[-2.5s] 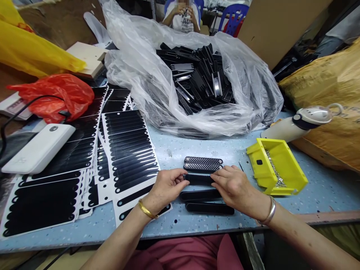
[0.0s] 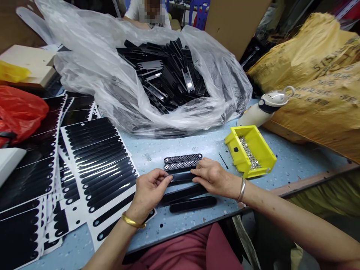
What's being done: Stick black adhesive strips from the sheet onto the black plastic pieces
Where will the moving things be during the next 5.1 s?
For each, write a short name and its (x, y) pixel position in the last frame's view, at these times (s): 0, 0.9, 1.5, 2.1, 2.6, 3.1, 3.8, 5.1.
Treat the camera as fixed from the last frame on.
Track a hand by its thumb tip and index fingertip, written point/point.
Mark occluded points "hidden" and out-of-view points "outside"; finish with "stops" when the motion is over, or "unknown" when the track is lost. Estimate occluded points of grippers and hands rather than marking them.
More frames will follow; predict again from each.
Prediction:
black plastic piece: (182, 178) (185, 176) (178, 192) stops
black adhesive strip: (182, 177) (185, 176) (178, 192) stops
black adhesive strip: hidden hidden (112, 206) (105, 206) (97, 200) (152, 172) (181, 181) (188, 164)
white sheet of black adhesive strips: (101, 174) (101, 174) (114, 182) (111, 188) (114, 186) (102, 180) stops
left hand: (172, 176)/(170, 178) (146, 188)/(149, 181) (74, 230)/(82, 217) (75, 226)/(83, 230) (77, 220)/(84, 224) (111, 192)/(130, 198) (171, 179)/(167, 172) (166, 175)/(165, 169)
right hand: (194, 178)/(192, 175) (207, 169)/(206, 175) (127, 251)/(128, 234) (85, 225)/(100, 219) (104, 202)/(113, 201) (175, 179)/(168, 182) (191, 189)/(188, 184) (205, 166)/(201, 164)

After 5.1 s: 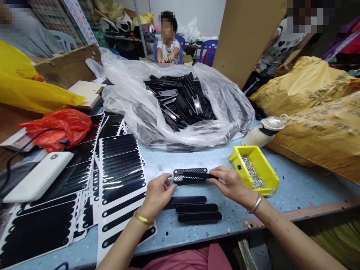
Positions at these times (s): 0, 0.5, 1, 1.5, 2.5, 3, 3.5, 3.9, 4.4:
black adhesive strip: (194, 175) (188, 181) stops
right hand: (209, 179)/(206, 176) (203, 184)/(199, 182) (201, 184)/(200, 185) (200, 184)/(199, 184) (200, 184)/(201, 185) (200, 184)/(199, 184) stops

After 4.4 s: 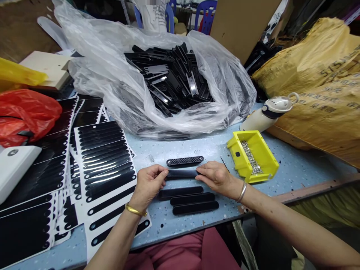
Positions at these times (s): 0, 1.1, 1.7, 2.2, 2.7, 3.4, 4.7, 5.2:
black adhesive strip: hidden hidden hidden (92, 205) (92, 205) (93, 196) (156, 190) (179, 182)
white sheet of black adhesive strips: (107, 177) (107, 177) (107, 177) (107, 177) (119, 185) (117, 191) (107, 182) (107, 182)
right hand: (197, 177)/(194, 173) (198, 178)/(194, 171) (197, 172)/(196, 174) (173, 178)/(168, 182) (131, 210)/(138, 208) (83, 198)/(101, 210) (185, 180)/(189, 191) (199, 176)/(194, 175)

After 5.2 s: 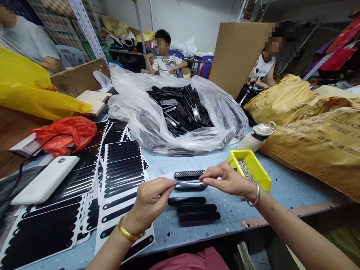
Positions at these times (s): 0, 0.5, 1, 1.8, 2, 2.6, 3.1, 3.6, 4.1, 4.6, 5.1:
black adhesive strip: (188, 182) (192, 176) (197, 171) (188, 173) stops
left hand: (175, 186)/(179, 187) (179, 175)/(184, 173) (181, 178)/(177, 167) (177, 177)/(179, 172) (177, 177)/(180, 173) (178, 176)/(179, 173) (178, 176)/(179, 173) (178, 175)/(179, 173) (178, 176)/(179, 173) (179, 174)/(179, 173) (179, 169)/(179, 174)
right hand: (203, 180)/(199, 181) (205, 182)/(202, 180) (210, 173)/(207, 172) (200, 174)/(197, 174) (199, 174)/(197, 176) stops

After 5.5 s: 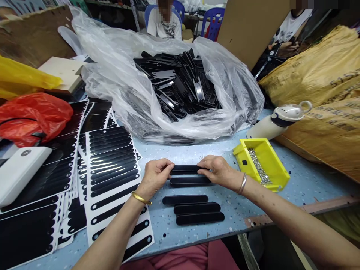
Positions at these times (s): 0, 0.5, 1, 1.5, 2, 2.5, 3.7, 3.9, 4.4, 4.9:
black plastic piece: (185, 170) (185, 170) (185, 170) (185, 170) (192, 173) (193, 178) (194, 172) (192, 174) (194, 178) (195, 174)
black plastic piece: (185, 200) (185, 200) (185, 200) (185, 200) (185, 200) (185, 200) (185, 200) (193, 195) (196, 195) (193, 192)
black plastic piece: (197, 208) (197, 208) (197, 208) (197, 208) (197, 208) (197, 208) (197, 208) (194, 202) stops
black plastic piece: (200, 218) (200, 218) (200, 218) (200, 218) (200, 218) (200, 218) (200, 218) (195, 211) (195, 210) (193, 208)
black adhesive strip: (185, 199) (185, 199) (185, 199) (185, 199) (185, 199) (185, 199) (185, 199) (193, 195) (196, 196) (194, 193)
black adhesive strip: (185, 169) (186, 168) (187, 169) (190, 168) (192, 171) (193, 177) (194, 171) (192, 174) (194, 177) (195, 173)
left hand: (176, 164)/(176, 168) (176, 164)/(175, 168) (176, 164)/(175, 169) (176, 164)/(175, 169) (187, 165)/(178, 173) (166, 194)/(169, 180) (179, 220)/(172, 178) (179, 210)/(174, 175) (180, 217)/(179, 168) (177, 211)/(182, 172)
right hand: (199, 171)/(197, 170) (200, 171)/(195, 169) (201, 173)/(195, 168) (209, 163)/(208, 160) (208, 171)/(204, 175) (221, 218)/(217, 193) (214, 163)/(208, 162) (203, 169)/(200, 169) (210, 206)/(212, 176) (209, 189)/(211, 166)

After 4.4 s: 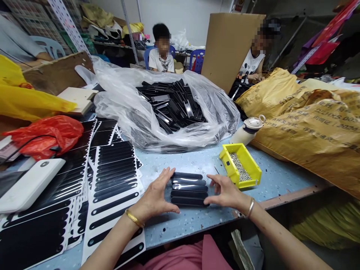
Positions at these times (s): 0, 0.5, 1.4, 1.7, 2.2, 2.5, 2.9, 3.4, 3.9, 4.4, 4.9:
black plastic piece: (187, 176) (189, 173) (185, 178) (184, 177) (185, 179) (183, 175) (179, 154) (177, 151) stops
black plastic piece: (188, 182) (187, 180) (186, 184) (186, 183) (186, 186) (185, 183) (181, 161) (179, 157) (176, 155) stops
black plastic piece: (190, 188) (187, 186) (187, 188) (187, 187) (188, 190) (187, 188) (182, 165) (180, 162) stops
black plastic piece: (189, 194) (188, 193) (188, 196) (187, 196) (187, 198) (186, 197) (183, 171) (180, 169) stops
black plastic piece: (189, 202) (188, 200) (186, 206) (186, 207) (186, 209) (186, 208) (183, 177) (181, 187) (181, 187) (181, 187) (180, 175)
black adhesive strip: (190, 188) (187, 186) (187, 187) (187, 186) (188, 188) (187, 187) (182, 164) hidden hidden hidden hidden
black adhesive strip: (188, 182) (187, 180) (186, 185) (186, 184) (186, 186) (185, 184) (181, 162) hidden hidden hidden hidden
black adhesive strip: (187, 176) (188, 173) (185, 179) (184, 178) (185, 180) (183, 176) (179, 155) hidden hidden hidden hidden
left hand: (177, 210)/(175, 169) (175, 206)/(177, 172) (164, 208)/(175, 179) (165, 210)/(175, 180) (167, 207)/(173, 178) (171, 204)/(168, 174) (166, 157)/(168, 165) (170, 162)/(163, 158) (168, 177)/(171, 173) (167, 175)/(166, 173) (163, 179)/(161, 184)
right hand: (202, 199)/(203, 175) (200, 185)/(201, 167) (204, 209)/(200, 174) (206, 210)/(199, 173) (204, 211)/(199, 179) (203, 199)/(197, 175) (192, 151)/(196, 158) (190, 147)/(193, 155) (191, 161)/(191, 157) (198, 186)/(195, 174) (194, 172)/(196, 175)

